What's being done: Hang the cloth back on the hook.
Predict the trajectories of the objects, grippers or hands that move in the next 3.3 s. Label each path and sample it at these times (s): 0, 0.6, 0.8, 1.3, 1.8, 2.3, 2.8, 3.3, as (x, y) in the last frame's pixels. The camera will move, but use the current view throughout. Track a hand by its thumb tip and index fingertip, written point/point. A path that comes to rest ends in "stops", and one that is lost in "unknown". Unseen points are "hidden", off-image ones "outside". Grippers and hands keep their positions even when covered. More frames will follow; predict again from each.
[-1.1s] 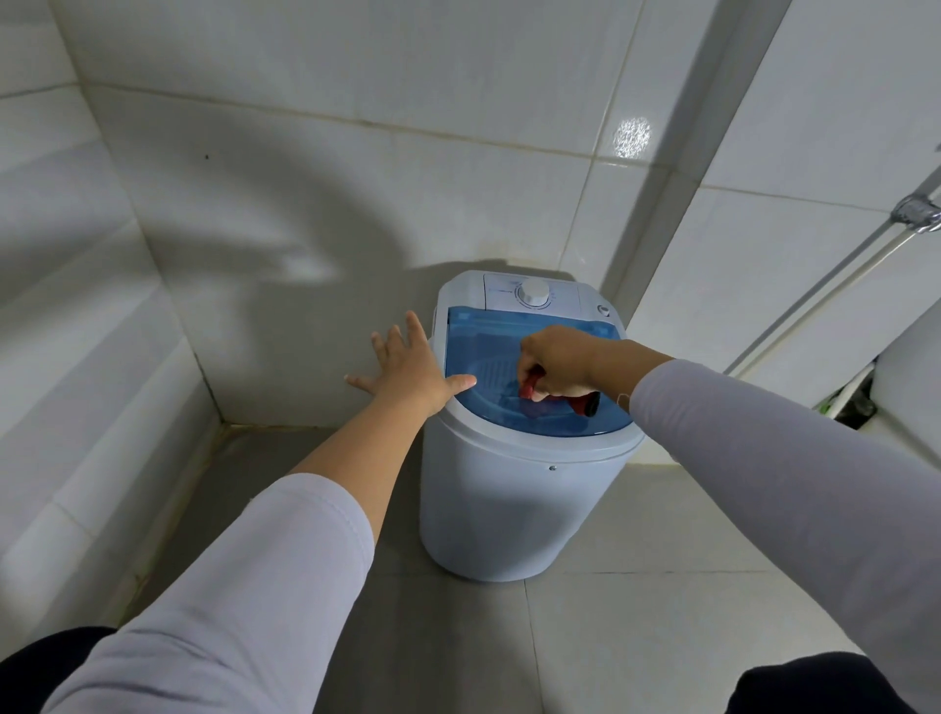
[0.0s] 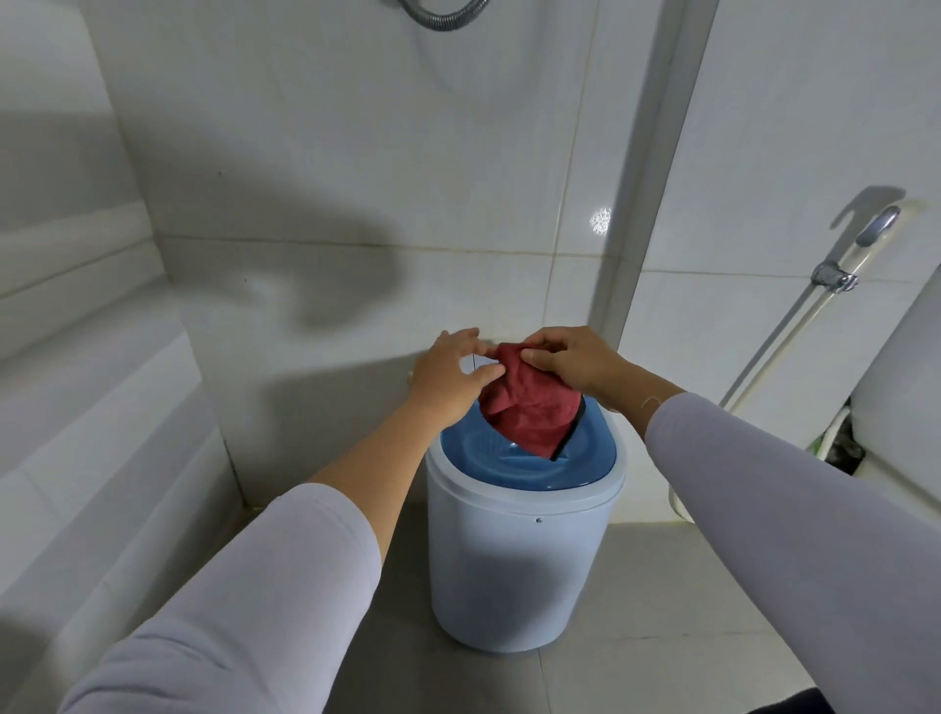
red cloth with black trim: (529, 402) (517, 328) (532, 289) (563, 38) outside outside outside outside
left hand: (501, 362)/(502, 352) (499, 264)/(503, 271) (517, 227)/(524, 232) outside outside outside outside outside
right hand: (522, 352)/(514, 352) (531, 289)/(537, 280) (547, 260)/(528, 240) outside outside outside outside outside

